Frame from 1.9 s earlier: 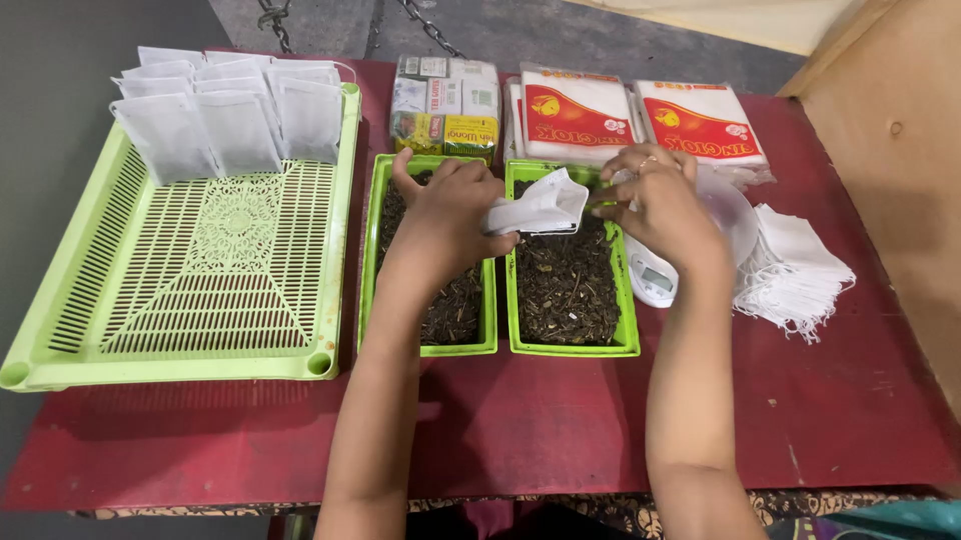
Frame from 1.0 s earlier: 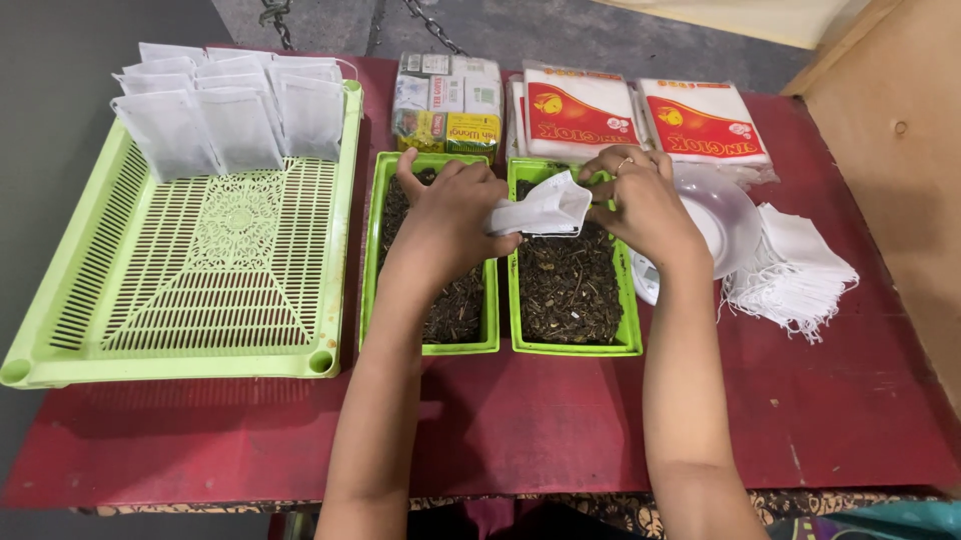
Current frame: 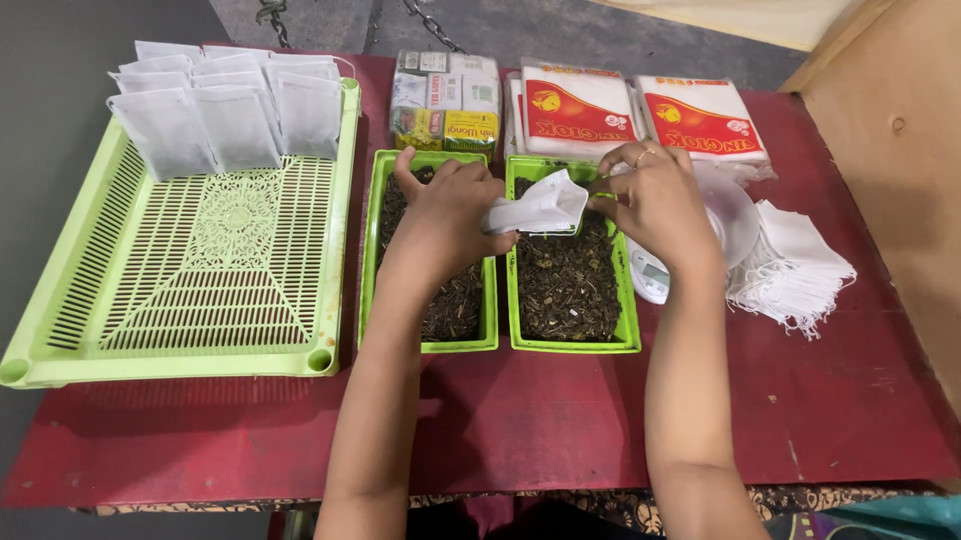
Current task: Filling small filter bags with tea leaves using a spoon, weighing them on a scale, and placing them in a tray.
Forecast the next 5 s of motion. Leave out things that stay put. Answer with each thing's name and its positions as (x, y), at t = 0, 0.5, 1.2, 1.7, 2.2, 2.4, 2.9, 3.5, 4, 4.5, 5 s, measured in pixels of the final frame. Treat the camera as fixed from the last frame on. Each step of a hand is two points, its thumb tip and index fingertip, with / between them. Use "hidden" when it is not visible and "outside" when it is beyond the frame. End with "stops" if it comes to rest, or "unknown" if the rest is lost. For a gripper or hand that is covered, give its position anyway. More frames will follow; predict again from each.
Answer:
green plastic spoon: (596, 195) (596, 197) (613, 203) (600, 201) (594, 212) (599, 203) (613, 185) (585, 192) (592, 197) (588, 217) (607, 200)
right hand: (590, 209)/(592, 200) (591, 212)/(597, 203) (632, 185)/(634, 182) (603, 194)/(600, 188) (593, 212)/(595, 206) (606, 190)/(607, 189) (638, 168)/(641, 166) (583, 202)/(582, 193) (604, 190)/(606, 185) (592, 203)/(594, 202) (627, 175)/(628, 176)

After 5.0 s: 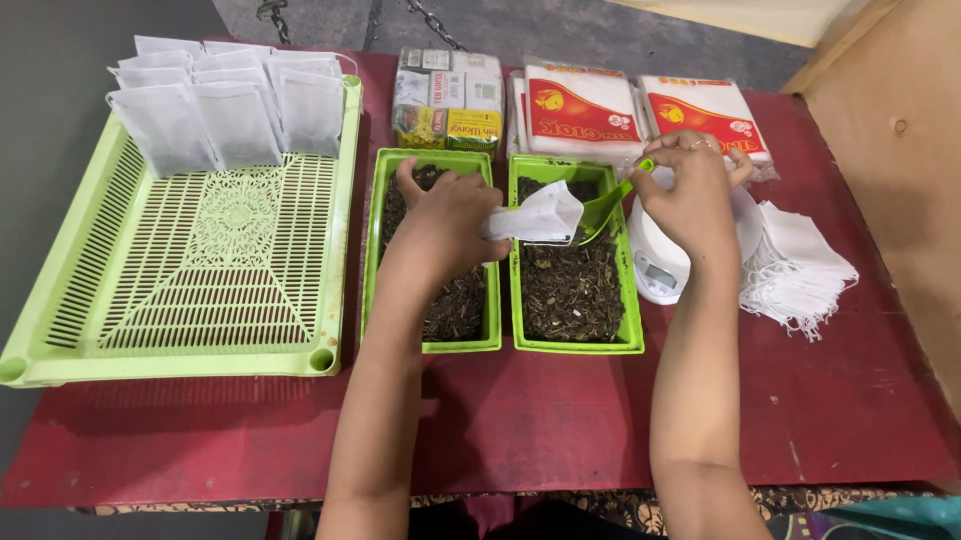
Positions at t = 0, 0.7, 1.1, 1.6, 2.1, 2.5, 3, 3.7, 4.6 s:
green plastic spoon: (611, 199) (589, 190) (592, 213) (599, 199) (616, 194) (597, 166) (593, 184) (608, 196) (606, 169)
right hand: (632, 174)/(633, 175) (597, 191)/(590, 185) (595, 208)/(597, 205) (612, 180)/(612, 178) (642, 169)/(641, 175) (618, 166)/(617, 159) (606, 189)/(605, 182) (626, 174)/(628, 174) (623, 163)/(625, 156)

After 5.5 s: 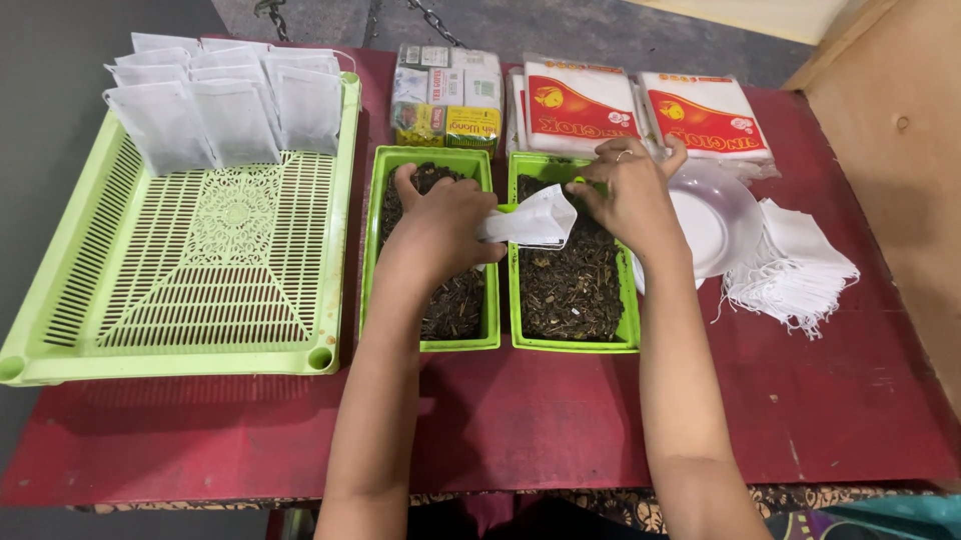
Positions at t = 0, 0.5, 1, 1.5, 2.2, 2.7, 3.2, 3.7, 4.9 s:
green plastic spoon: (578, 185) (591, 185) (610, 192) (617, 179) (594, 171) (598, 193) (612, 189) (627, 178) (636, 171)
right hand: (574, 187)/(576, 181) (585, 185)/(590, 182) (617, 178)/(631, 181) (636, 156)/(648, 161) (605, 169)/(606, 160) (603, 187)/(607, 183) (633, 169)/(637, 178) (666, 153)/(668, 162) (669, 143)/(669, 150)

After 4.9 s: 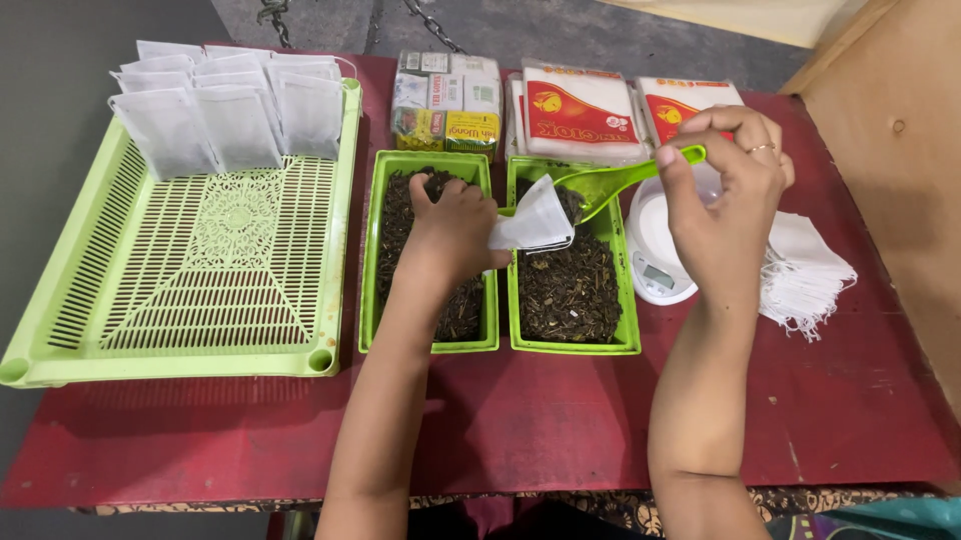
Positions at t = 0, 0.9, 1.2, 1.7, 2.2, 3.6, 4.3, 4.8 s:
white filter bag: (533, 220) (527, 196) (520, 190) (526, 185) (529, 179) (569, 190) (568, 169) (581, 181)
green plastic spoon: (631, 174) (635, 147) (616, 190) (611, 201) hidden (587, 214) stops
left hand: (511, 259)/(484, 236) (518, 241)/(494, 215) (508, 229)/(483, 202) (515, 223)/(488, 203) (521, 215)/(490, 199) (565, 243)/(549, 214) (555, 229)/(541, 191) (543, 237)/(542, 207)
right hand: (662, 147)/(663, 154) (693, 182)/(693, 149) (639, 168)/(641, 166) (634, 179)/(647, 181) (556, 220)/(558, 193) (614, 176)/(610, 169) (563, 193)/(562, 186) (574, 194)/(567, 165)

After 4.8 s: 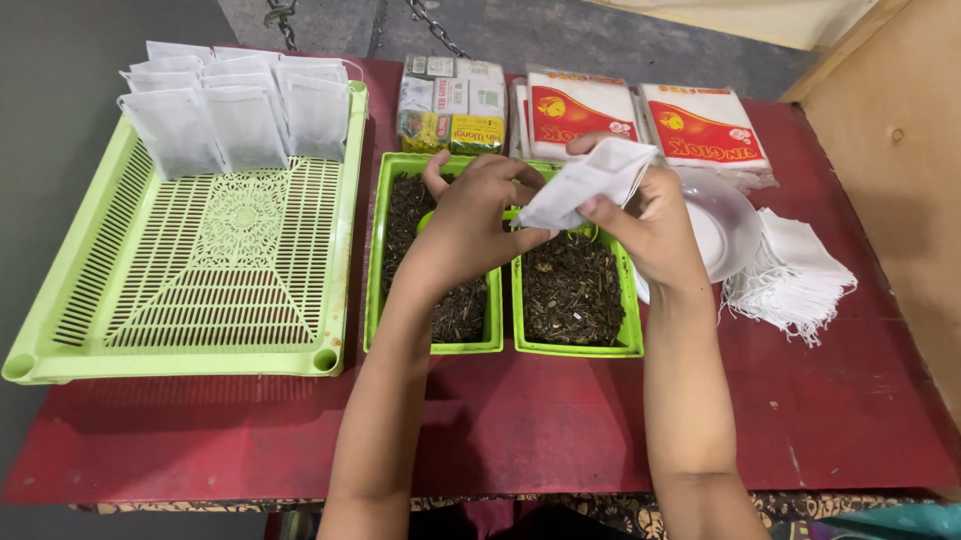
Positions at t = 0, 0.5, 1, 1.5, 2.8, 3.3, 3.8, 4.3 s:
white filter bag: (586, 185) (566, 188) (566, 193) (565, 165) (590, 193) (567, 184) (561, 177) (571, 172)
left hand: (547, 241)/(546, 211) (552, 244)/(547, 201) (545, 205)/(540, 202) (553, 214)/(533, 199) (541, 225)/(536, 207) (556, 199)/(544, 209) (545, 186)/(527, 191) (550, 195)/(546, 194)
right hand: (579, 198)/(572, 169) (563, 188)/(565, 193) (551, 216)/(558, 172) (563, 207)/(557, 183) (553, 211)/(565, 146) (557, 185)/(574, 216) (550, 202)/(549, 185) (568, 181)/(572, 166)

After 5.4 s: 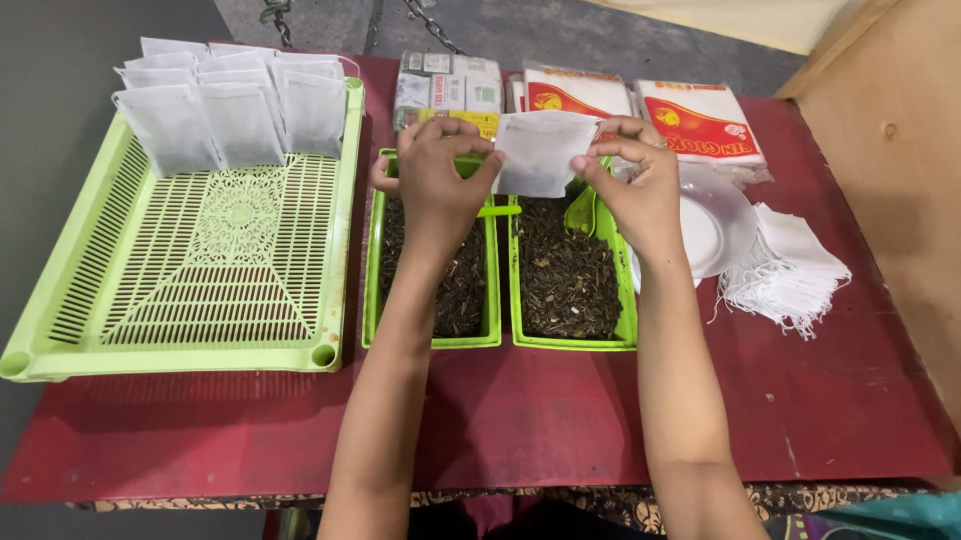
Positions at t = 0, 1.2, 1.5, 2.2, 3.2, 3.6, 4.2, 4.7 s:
white filter bag: (541, 153) (699, 137) (723, 152) (701, 171) (693, 169) (693, 169) (699, 171) (712, 156)
left hand: (500, 158)/(494, 162) (661, 136)/(660, 143) (689, 155)/(690, 152) (668, 165)/(674, 162) (650, 154)/(652, 152) (666, 156)/(658, 158) (675, 166)/(673, 163) (682, 158)/(675, 151)
right hand: (576, 159)/(586, 159) (734, 150)/(737, 147) (750, 170)/(754, 166) (733, 191)/(731, 186) (755, 189)/(754, 181) (732, 184)/(732, 176) (724, 184)/(727, 179) (740, 172)/(745, 167)

